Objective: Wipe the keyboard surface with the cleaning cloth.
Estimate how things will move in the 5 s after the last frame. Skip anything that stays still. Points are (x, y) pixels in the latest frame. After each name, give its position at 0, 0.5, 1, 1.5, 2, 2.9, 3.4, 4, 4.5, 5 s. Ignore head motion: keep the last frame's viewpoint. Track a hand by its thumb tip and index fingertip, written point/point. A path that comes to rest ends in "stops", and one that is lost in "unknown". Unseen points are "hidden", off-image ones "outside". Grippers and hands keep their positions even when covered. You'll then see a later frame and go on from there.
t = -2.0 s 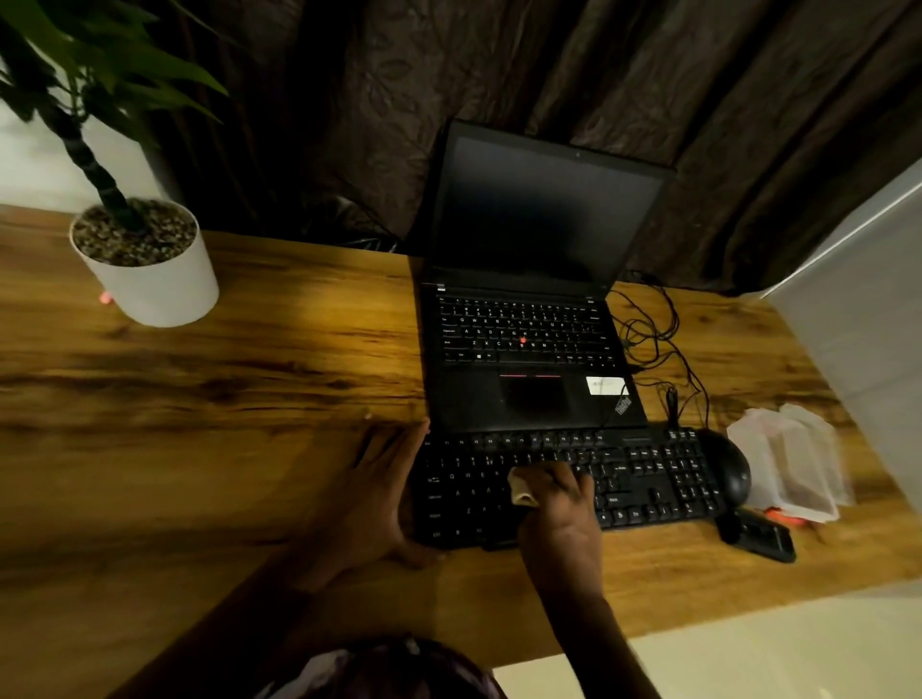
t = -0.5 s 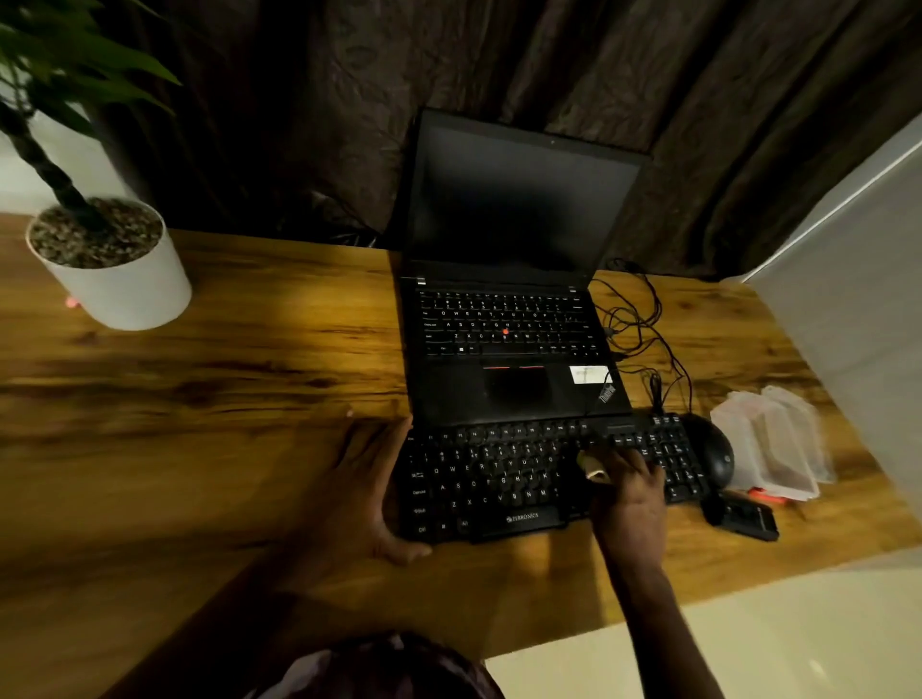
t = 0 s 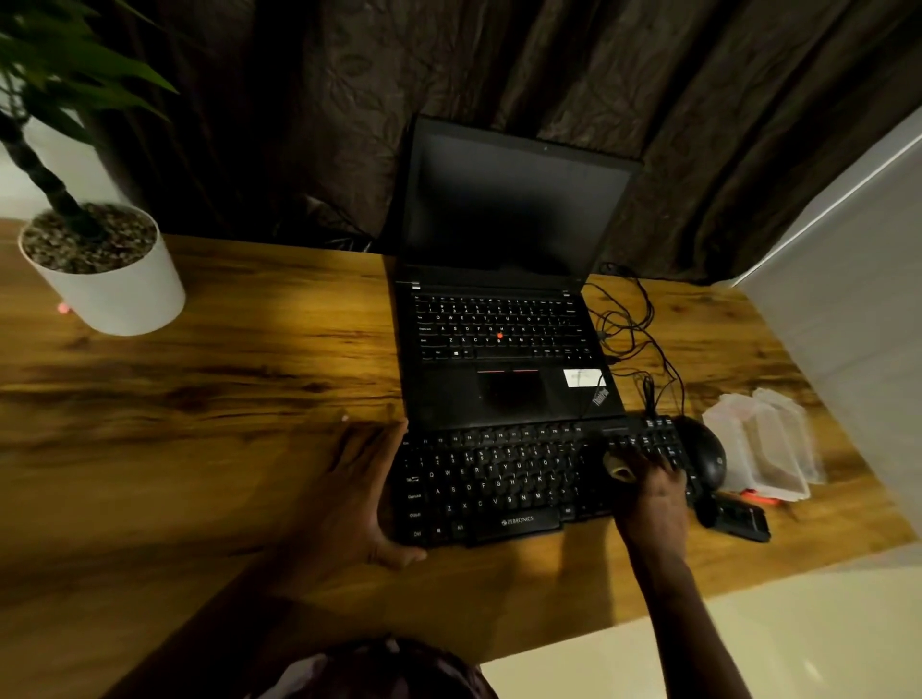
small pale yellow cleaning cloth: (618, 467) (606, 467) (595, 456) (626, 481) (588, 492) (551, 491) (506, 500) (466, 506) (423, 510) (416, 530)
right hand: (621, 498)/(620, 459) (607, 496)/(602, 454) (596, 483)/(592, 440) (622, 509)/(630, 479) (605, 519)/(584, 476) (564, 522)/(547, 480) (530, 528)/(501, 493) (486, 528)/(462, 493) (433, 523)/(418, 503) (436, 551)/(412, 518)

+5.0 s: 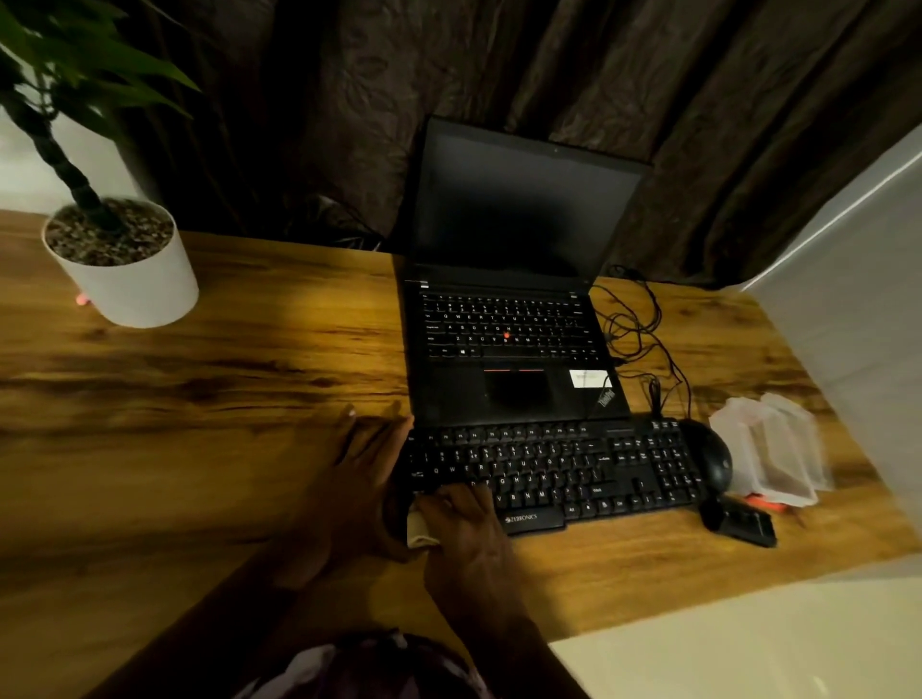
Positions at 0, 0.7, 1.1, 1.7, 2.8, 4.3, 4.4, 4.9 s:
small pale yellow cleaning cloth: (421, 525) (464, 520) (491, 514) (543, 508) (529, 509) (504, 510) (519, 504) (526, 503)
right hand: (440, 545)/(417, 513) (488, 538)/(459, 518) (516, 557)/(485, 507) (555, 556)/(530, 501) (527, 532)/(524, 498) (515, 546)/(494, 519) (533, 530)/(509, 509) (544, 534)/(519, 502)

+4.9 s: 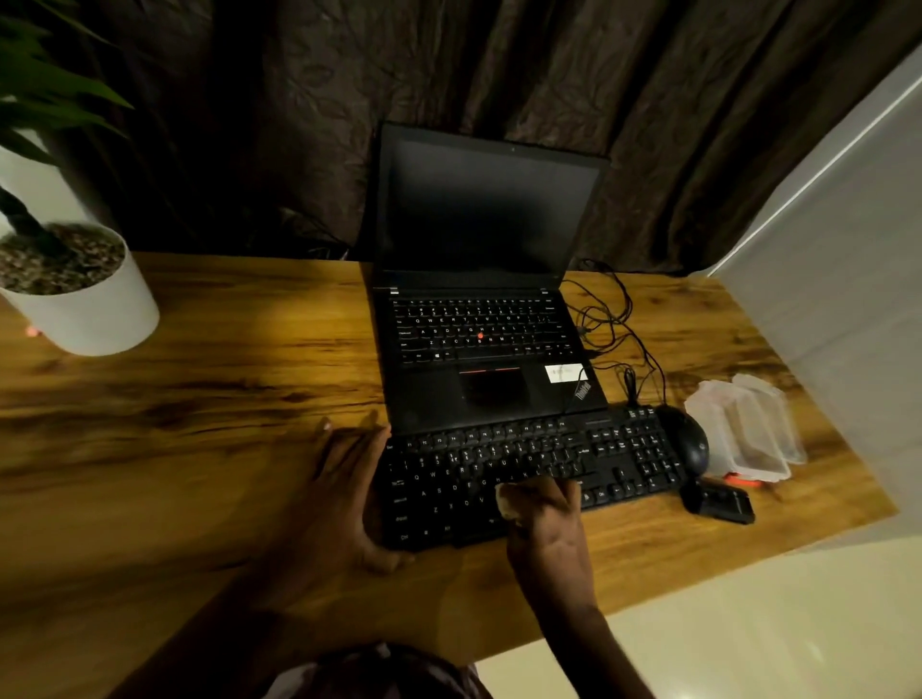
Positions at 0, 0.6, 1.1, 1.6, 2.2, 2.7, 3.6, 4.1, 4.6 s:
small pale yellow cleaning cloth: (509, 502) (533, 502) (584, 487) (607, 483) (573, 510) (592, 507) (541, 522) (506, 525) (468, 536)
right hand: (528, 531)/(502, 501) (553, 524)/(530, 502) (590, 519)/(582, 486) (602, 516)/(598, 485) (561, 546)/(566, 512) (562, 535)/(577, 507) (520, 539)/(525, 522) (483, 579)/(489, 540) (461, 576)/(459, 547)

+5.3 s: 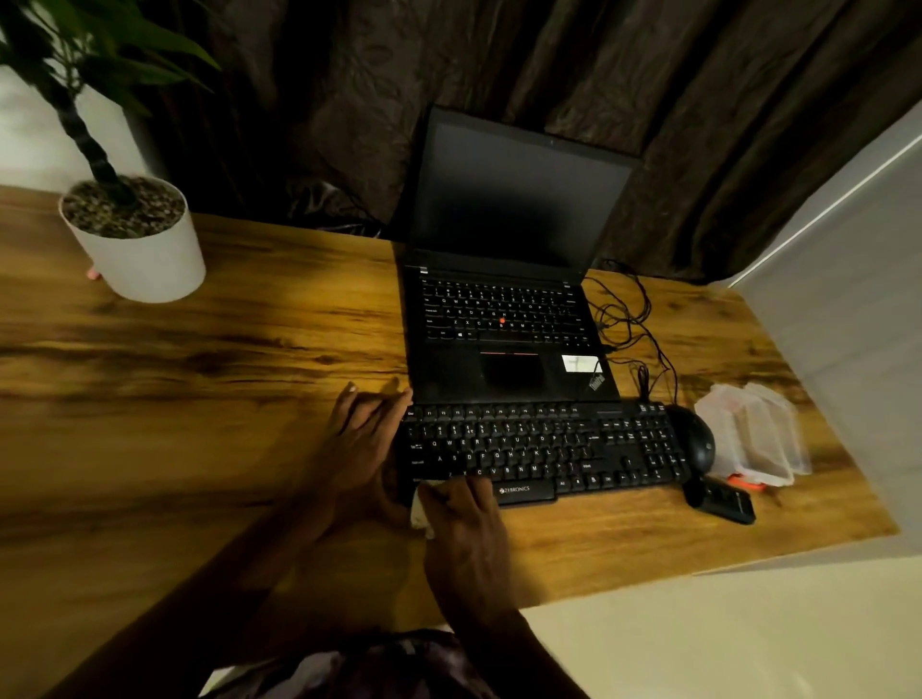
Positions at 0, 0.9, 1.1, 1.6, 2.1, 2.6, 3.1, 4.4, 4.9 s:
small pale yellow cleaning cloth: (422, 509) (510, 504) (501, 511) (550, 510) (590, 504) (615, 495) (641, 491) (626, 482) (631, 475)
left hand: (407, 452)/(407, 393) (427, 521)/(411, 403) (429, 523)/(444, 439) (487, 521)/(497, 493) (529, 503)/(505, 464) (532, 506)/(517, 454) stops
right hand: (443, 523)/(425, 498) (519, 540)/(505, 482) (506, 539)/(495, 494) (559, 529)/(546, 496) (591, 522)/(588, 487) (616, 518)/(616, 488) (648, 521)/(642, 483) (624, 514)/(625, 480) (646, 497)/(633, 476)

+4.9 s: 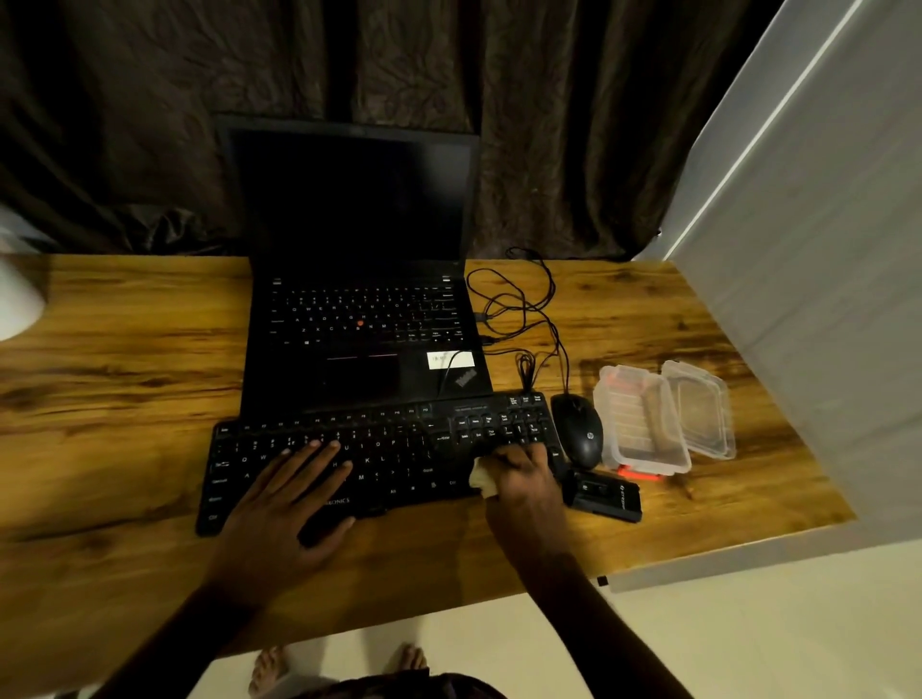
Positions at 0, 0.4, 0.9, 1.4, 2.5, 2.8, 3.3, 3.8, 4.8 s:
small pale yellow cleaning cloth: (484, 476) (477, 465) (491, 445) (474, 443) (485, 437) (456, 448) (460, 437) (493, 428) (531, 412)
right hand: (502, 498)/(484, 476) (497, 483)/(479, 465) (505, 463)/(490, 436) (486, 470)/(479, 448) (499, 443)/(484, 418) (472, 450)/(456, 426) (473, 457)/(459, 423) (516, 437)/(487, 398) (536, 433)/(529, 395)

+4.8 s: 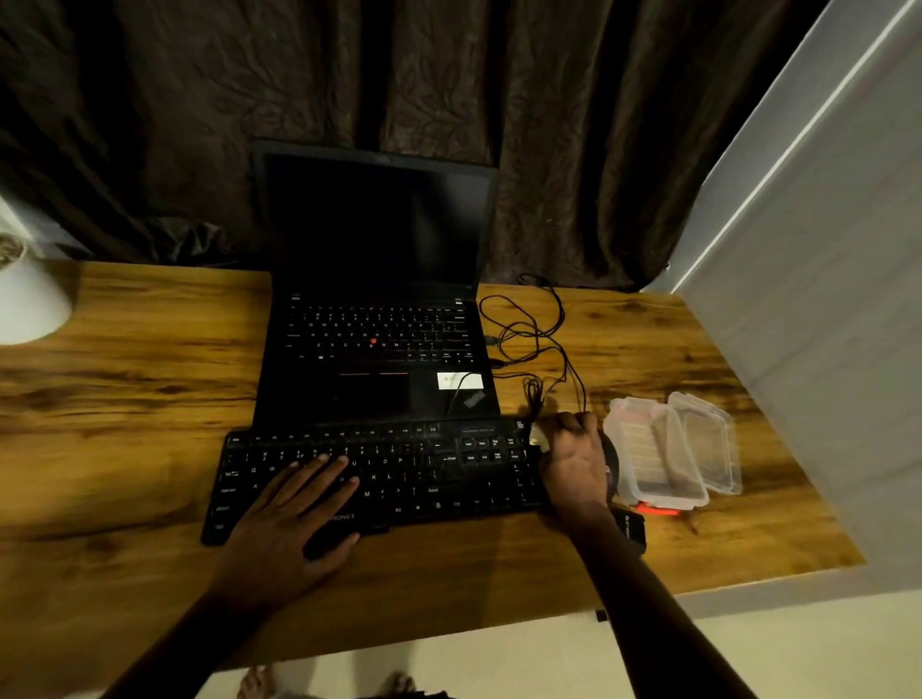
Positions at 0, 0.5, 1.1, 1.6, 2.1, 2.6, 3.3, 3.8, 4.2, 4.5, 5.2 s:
small pale yellow cleaning cloth: (539, 437) (513, 450) (528, 447) (547, 456) (548, 456) (531, 476) (550, 473) (549, 483) (557, 486) (543, 499) (518, 517)
right hand: (543, 458)/(537, 419) (529, 461)/(510, 421) (542, 468)/(523, 423) (554, 479)/(551, 434) (550, 479)/(549, 435) (548, 501)/(530, 469) (567, 494)/(550, 460) (563, 508)/(548, 477) (565, 508)/(559, 478) (552, 520)/(546, 500) (524, 544)/(521, 513)

